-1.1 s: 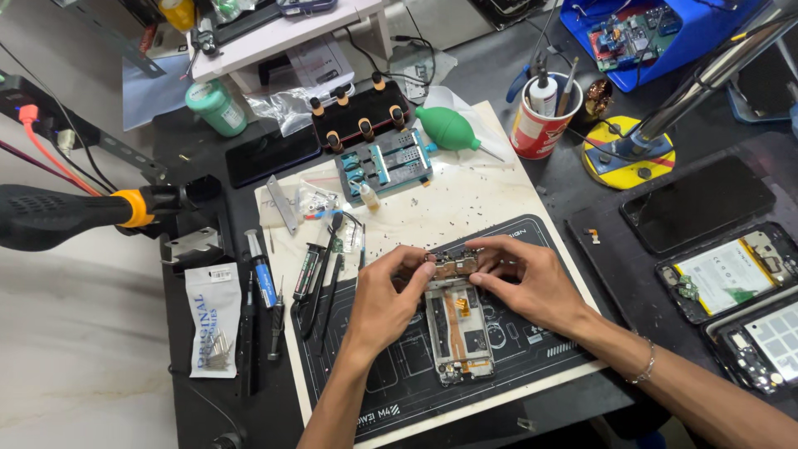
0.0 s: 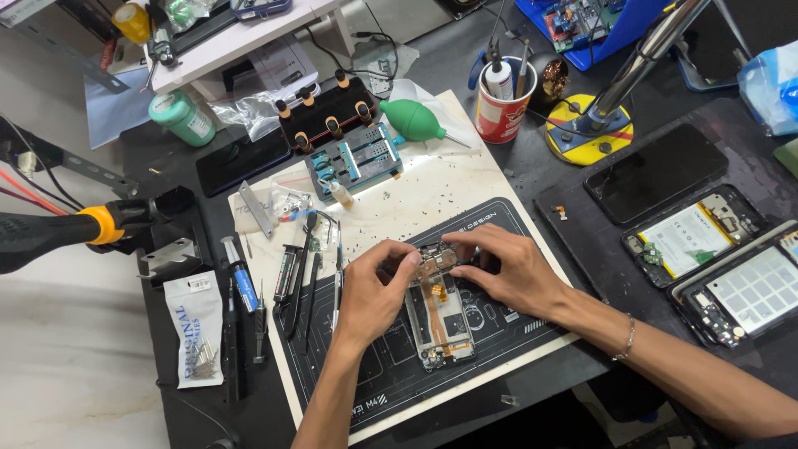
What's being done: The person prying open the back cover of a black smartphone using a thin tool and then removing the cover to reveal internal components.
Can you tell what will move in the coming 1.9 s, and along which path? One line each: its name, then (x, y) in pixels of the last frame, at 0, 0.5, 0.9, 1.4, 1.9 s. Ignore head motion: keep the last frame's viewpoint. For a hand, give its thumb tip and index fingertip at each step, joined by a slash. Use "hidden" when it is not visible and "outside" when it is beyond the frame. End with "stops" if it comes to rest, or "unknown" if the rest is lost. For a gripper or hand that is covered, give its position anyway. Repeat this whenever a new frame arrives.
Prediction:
phone motherboard with copper shielding: (436, 262) (437, 259) (439, 258) (446, 254) (471, 249)
left hand: (415, 257)/(416, 257) (409, 261)/(413, 256) (415, 266)/(415, 249) (437, 280)/(429, 237) (458, 273)/(450, 236)
right hand: (457, 276)/(445, 238) (462, 277)/(450, 234) (464, 273)/(452, 232) (470, 266)/(460, 228) (506, 252)/(501, 216)

